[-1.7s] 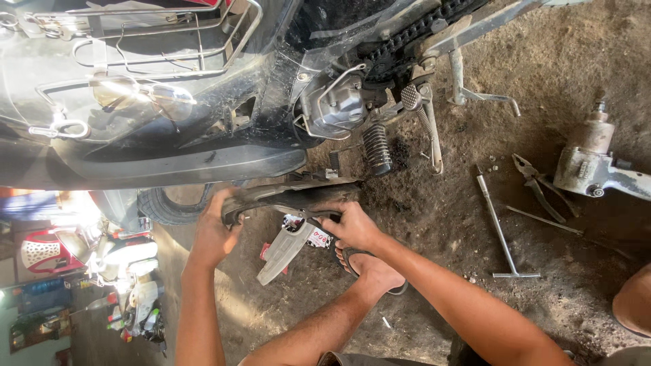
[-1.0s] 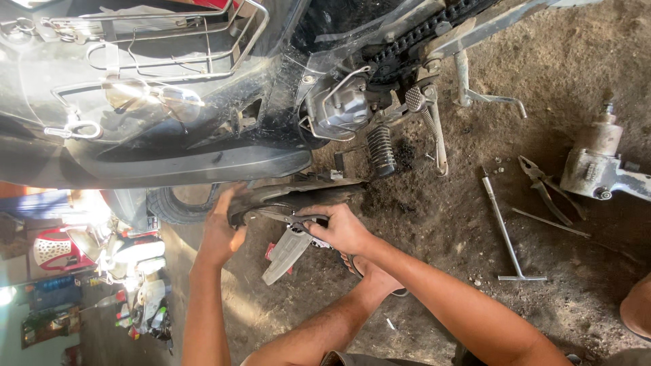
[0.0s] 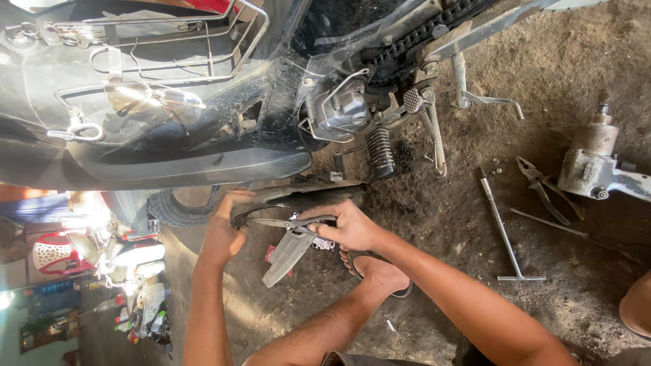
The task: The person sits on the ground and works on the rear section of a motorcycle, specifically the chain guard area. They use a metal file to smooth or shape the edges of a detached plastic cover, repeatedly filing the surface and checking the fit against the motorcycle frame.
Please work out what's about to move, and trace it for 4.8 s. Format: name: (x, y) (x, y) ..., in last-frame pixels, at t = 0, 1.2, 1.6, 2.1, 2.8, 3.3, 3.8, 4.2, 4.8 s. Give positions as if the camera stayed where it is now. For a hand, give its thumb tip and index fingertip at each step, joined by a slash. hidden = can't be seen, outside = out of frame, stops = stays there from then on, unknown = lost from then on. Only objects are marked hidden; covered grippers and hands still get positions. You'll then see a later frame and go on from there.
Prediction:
dark-handled metal file blade: (292, 224) (296, 215) (314, 208) (329, 206) (334, 206) (336, 203) (346, 202) stops
left hand: (244, 223)/(253, 198) (248, 218)/(253, 206) (249, 220)/(250, 209) (248, 216)/(250, 207) (240, 219)/(244, 207) (247, 215)/(252, 203) stops
right hand: (312, 229)/(301, 218) (312, 222)/(301, 210) (326, 211)/(318, 202) (340, 211)/(331, 201) (348, 211)/(332, 201) (351, 213)/(336, 201) (358, 210)/(340, 202) (363, 208)/(345, 201) (357, 212)/(345, 204)

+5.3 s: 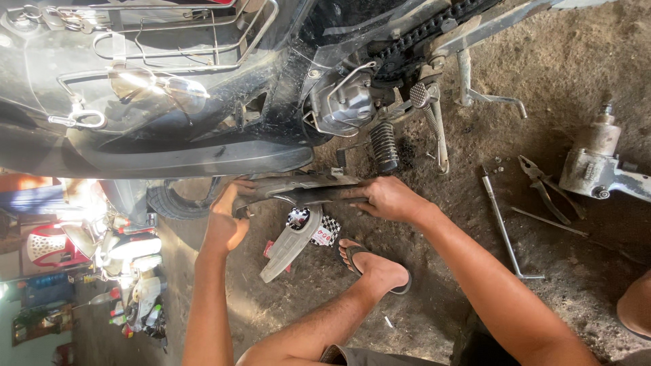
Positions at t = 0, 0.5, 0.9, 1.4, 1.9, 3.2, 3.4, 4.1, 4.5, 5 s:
dark-handled metal file blade: (346, 197) (347, 198) (347, 198) (347, 199) (343, 201) (339, 200) (339, 203) (335, 201) (366, 204) (352, 202)
right hand: (357, 205)/(348, 198) (349, 205)/(341, 197) (353, 207)/(363, 206) (354, 208)/(363, 205) (350, 209)/(356, 208) (346, 207)/(342, 201) (346, 211)/(342, 203) (345, 204)/(339, 191) (373, 212)/(370, 200) (363, 212)/(354, 197)

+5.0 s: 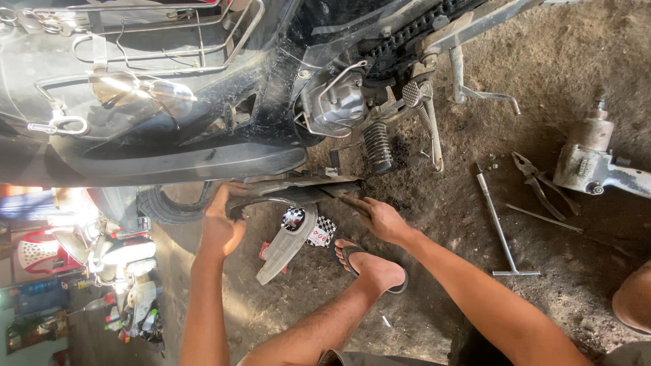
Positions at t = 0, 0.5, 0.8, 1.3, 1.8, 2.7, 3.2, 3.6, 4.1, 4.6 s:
dark-handled metal file blade: (347, 202) (356, 205) (353, 203) (293, 218) (361, 191) (342, 185) (355, 181) (312, 185) (289, 189) (312, 184)
left hand: (240, 213)/(246, 195) (240, 209)/(244, 198) (239, 208)/(245, 197) (235, 214)/(235, 198) (237, 212)/(240, 193) (248, 208)/(248, 186) (249, 205)/(245, 179) (252, 205)/(248, 181) (256, 205)/(253, 183) (260, 205)/(254, 181)
right hand: (358, 212)/(349, 197) (363, 223)/(357, 207) (363, 214)/(355, 199) (304, 228)/(286, 210) (366, 198)/(367, 201) (352, 186)/(355, 189) (352, 186)/(358, 192) (329, 184)/(328, 195) (306, 188)/(299, 192) (329, 177)/(322, 175)

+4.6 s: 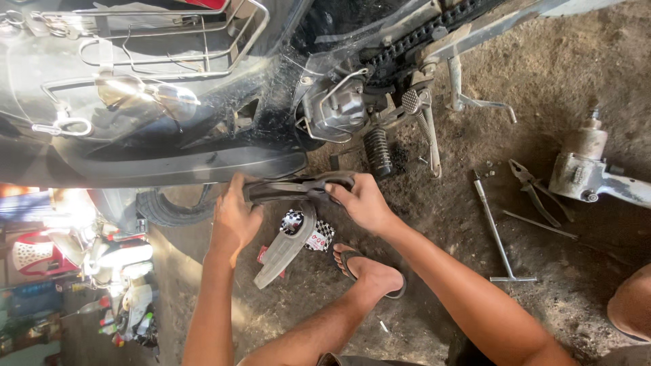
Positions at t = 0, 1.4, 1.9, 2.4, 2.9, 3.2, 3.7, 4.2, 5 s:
dusty brown chain guard half: (295, 190) (273, 212) (232, 269) (271, 320) (281, 306) stops
light grey chain guard half: (282, 251) (282, 251) (282, 251) (282, 251) (282, 251) (275, 252) (261, 254) (256, 251) (258, 240)
dark-handled metal file blade: (310, 187) (358, 199) (386, 192) (381, 200) (379, 191) (393, 187) (391, 188) (386, 189) (352, 203)
left hand: (259, 208)/(253, 184) (237, 225)/(227, 209) (207, 259)/(213, 230) (298, 272)/(301, 262) (304, 229)/(288, 218) (300, 233)/(290, 227) (289, 269)/(284, 266) (261, 294)/(259, 291) (222, 273)/(204, 269)
right hand: (327, 180)/(321, 178) (373, 212)/(363, 195) (390, 202)/(392, 191) (382, 213)/(385, 202) (382, 207)/(382, 195) (396, 200)/(396, 189) (398, 199)/(398, 192) (393, 199)/(394, 192) (359, 218)/(358, 207)

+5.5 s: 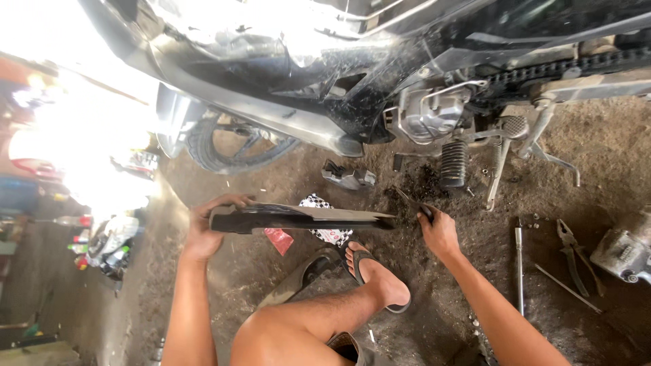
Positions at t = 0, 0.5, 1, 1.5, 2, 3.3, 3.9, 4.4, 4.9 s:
light grey chain guard half: (300, 219) (354, 207) (358, 203) (361, 205) (360, 202) (354, 202) (358, 204) stops
dark-handled metal file blade: (416, 204) (441, 198) (414, 208) (366, 213) (370, 208) (376, 216) (364, 212) (364, 210) (359, 207)
left hand: (250, 217)/(248, 209) (313, 191)/(313, 192) (331, 185)/(331, 186) (339, 191)/(334, 188) (332, 189)/(330, 187) (334, 196)/(329, 189) (330, 190)/(329, 185) (323, 184)/(326, 183) (331, 185)/(329, 180)
right hand: (420, 214)/(420, 211) (436, 211)/(444, 217) (424, 216)/(422, 212) (375, 227)/(368, 211) (377, 222)/(370, 212) (388, 218)/(374, 207) (374, 226)/(365, 217) (380, 216)/(367, 204) (382, 214)/(372, 232)

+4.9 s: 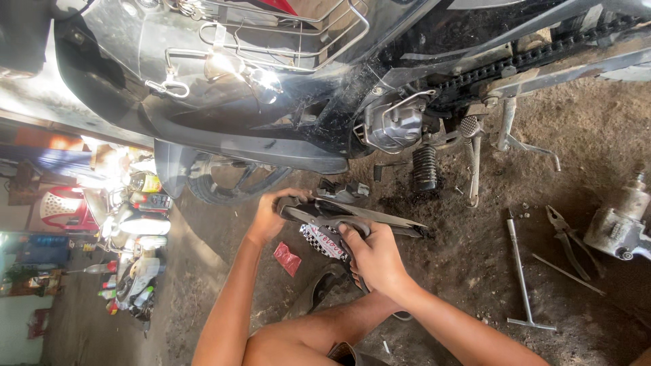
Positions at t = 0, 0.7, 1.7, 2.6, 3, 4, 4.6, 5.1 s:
light grey chain guard half: (349, 215) (355, 214) (353, 216) (348, 217) (350, 214) (344, 213) (314, 213) (282, 212)
dark-handled metal file blade: (325, 222) (319, 240) (326, 226) (338, 226) (352, 222) (350, 223) (407, 208) (404, 224)
left hand: (307, 204)/(306, 200) (296, 209)/(315, 198) (310, 208)/(309, 201) (302, 208)/(305, 202) (304, 206)/(307, 199) (303, 210)/(303, 200) (260, 199)/(270, 199) (257, 212)/(272, 199)
right hand: (347, 226)/(340, 243) (326, 252)/(327, 261) (339, 233)/(334, 236) (343, 238)/(340, 239) (355, 229)/(351, 231) (355, 236)/(351, 234) (404, 217)/(404, 231) (409, 234)/(408, 239)

